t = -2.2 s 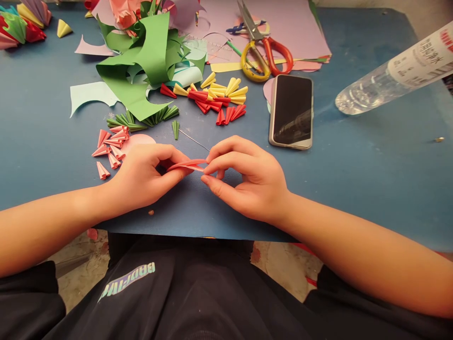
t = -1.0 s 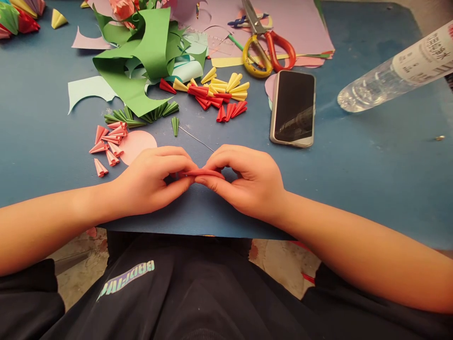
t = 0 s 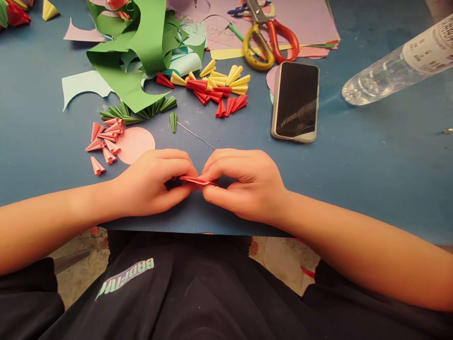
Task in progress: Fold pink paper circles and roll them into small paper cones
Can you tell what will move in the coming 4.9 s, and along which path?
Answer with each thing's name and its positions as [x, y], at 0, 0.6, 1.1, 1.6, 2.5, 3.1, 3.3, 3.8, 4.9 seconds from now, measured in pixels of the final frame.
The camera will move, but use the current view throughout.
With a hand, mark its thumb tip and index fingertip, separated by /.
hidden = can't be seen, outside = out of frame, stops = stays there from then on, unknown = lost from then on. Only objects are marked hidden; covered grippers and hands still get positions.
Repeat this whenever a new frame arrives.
folded pink paper circle: [197, 181] [198, 180] [196, 161] [195, 163] [192, 172] [190, 175] [189, 176] [199, 171] [189, 173]
left hand: [187, 183]/[192, 191] [194, 184]/[181, 192] [195, 173]/[190, 153] [197, 179]/[194, 157] [194, 179]/[196, 174] [191, 179]/[188, 185] [193, 181]/[183, 192] [193, 172]/[197, 180] [195, 180]/[185, 190]
right hand: [205, 184]/[205, 193] [220, 163]/[208, 186] [206, 173]/[213, 186] [204, 175]/[208, 185] [205, 175]/[199, 179] [201, 176]/[201, 183] [199, 176]/[202, 185] [214, 169]/[197, 163] [195, 176]/[204, 182]

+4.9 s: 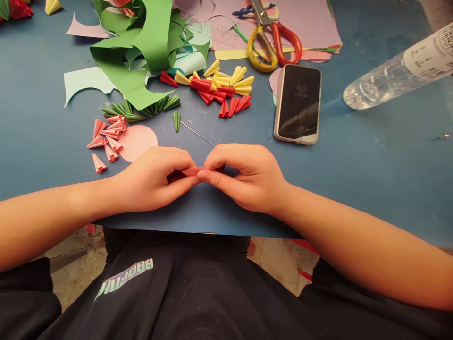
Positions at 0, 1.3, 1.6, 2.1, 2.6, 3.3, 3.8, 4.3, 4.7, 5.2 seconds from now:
folded pink paper circle: [193, 172] [204, 165] [205, 164] [207, 162] [200, 156] [196, 159] [190, 163] [183, 159] [181, 155] [187, 161]
long thin metal needle: [198, 134] [198, 134] [198, 134] [198, 134] [198, 134] [198, 134] [197, 132] [206, 135] [215, 139] [234, 141]
left hand: [198, 180]/[188, 189] [198, 182]/[190, 167] [198, 178]/[191, 161] [198, 178]/[204, 173] [198, 165]/[194, 173] [197, 177]/[187, 169] [187, 179]/[179, 171] [185, 168]/[190, 157] [194, 162]/[183, 157] [206, 174]/[193, 163]
right hand: [198, 175]/[207, 181] [197, 174]/[209, 179] [197, 174]/[207, 176] [199, 172]/[206, 174] [211, 165]/[203, 150] [204, 164]/[207, 152] [217, 136]/[218, 142] [231, 146]/[228, 150] [227, 158]/[211, 141] [212, 163]/[209, 160]

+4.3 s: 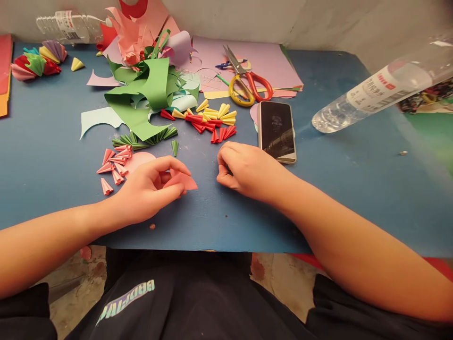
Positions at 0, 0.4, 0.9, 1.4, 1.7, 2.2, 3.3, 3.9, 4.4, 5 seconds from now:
folded pink paper circle: [183, 181] [182, 178] [187, 183] [183, 184] [183, 187] [182, 192] [181, 190] [182, 190] [184, 191] [185, 193]
long thin metal needle: [202, 159] [210, 162] [225, 166] [222, 167] [224, 170] [226, 178] [223, 177] [224, 178] [226, 177] [218, 176]
left hand: [185, 189]/[189, 179] [193, 183]/[183, 180] [203, 194]/[192, 184] [200, 200]/[190, 187] [199, 198]/[191, 188] [198, 204]/[191, 201] [198, 205]/[189, 199] [200, 206]/[185, 196] [197, 206]/[188, 199] [198, 199]/[190, 203]
right hand: [225, 168]/[222, 171] [221, 179]/[207, 164] [208, 184]/[206, 181] [198, 193]/[199, 193] [198, 193]/[198, 193] [199, 199]/[203, 205] [196, 204]/[199, 203] [195, 202]/[194, 199] [198, 198]/[195, 197] [199, 198]/[194, 197]

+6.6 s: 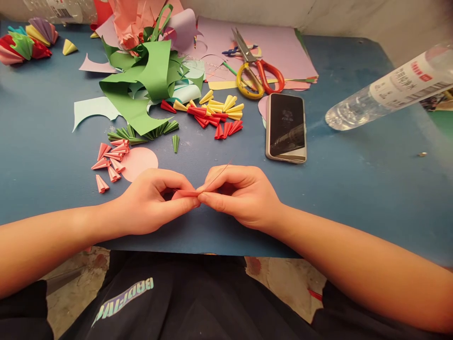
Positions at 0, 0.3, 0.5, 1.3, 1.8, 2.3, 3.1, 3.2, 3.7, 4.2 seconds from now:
long thin metal needle: [219, 175] [222, 174] [223, 175] [227, 165] [220, 168] [221, 169] [232, 176] [230, 176] [224, 164] [223, 170]
left hand: [199, 204]/[181, 212] [201, 197]/[198, 204] [201, 196]/[195, 206] [206, 199]/[197, 207] [202, 201]/[194, 205] [200, 201]/[191, 207] [201, 204]/[194, 210] [202, 203]/[196, 208] [199, 189]/[193, 198] [199, 191]/[196, 199]
right hand: [197, 201]/[201, 200] [200, 198]/[207, 198] [200, 203]/[205, 200] [202, 196]/[201, 198] [200, 197]/[202, 199] [197, 197]/[200, 199] [200, 202]/[214, 211] [201, 199]/[214, 208] [203, 182]/[212, 197] [203, 186]/[200, 191]

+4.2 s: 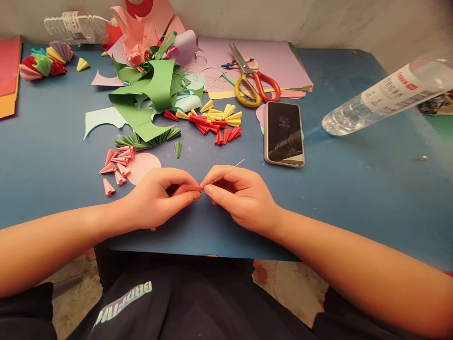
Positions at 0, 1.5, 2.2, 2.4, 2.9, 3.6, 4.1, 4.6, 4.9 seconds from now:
long thin metal needle: [223, 174] [220, 172] [223, 167] [222, 166] [222, 163] [223, 171] [221, 161] stops
left hand: [201, 193]/[198, 201] [201, 190]/[195, 197] [201, 190]/[195, 197] [200, 190]/[194, 195] [200, 188]/[190, 198] [201, 193]/[196, 200] [201, 191]/[186, 199] [201, 193]/[185, 202] [202, 194]/[187, 204]

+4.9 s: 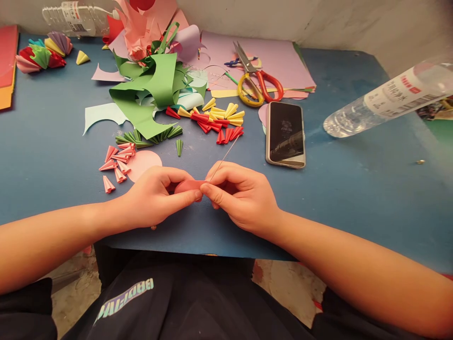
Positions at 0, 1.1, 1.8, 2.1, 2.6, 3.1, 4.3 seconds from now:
long thin metal needle: [223, 159] [223, 152] [215, 158] [216, 151] [222, 156] [223, 157] [226, 164]
right hand: [200, 188]/[209, 198] [201, 186]/[205, 191] [201, 191]/[206, 194] [202, 186]/[203, 191] [202, 186]/[203, 195] [202, 185]/[206, 189] [201, 184]/[204, 194]

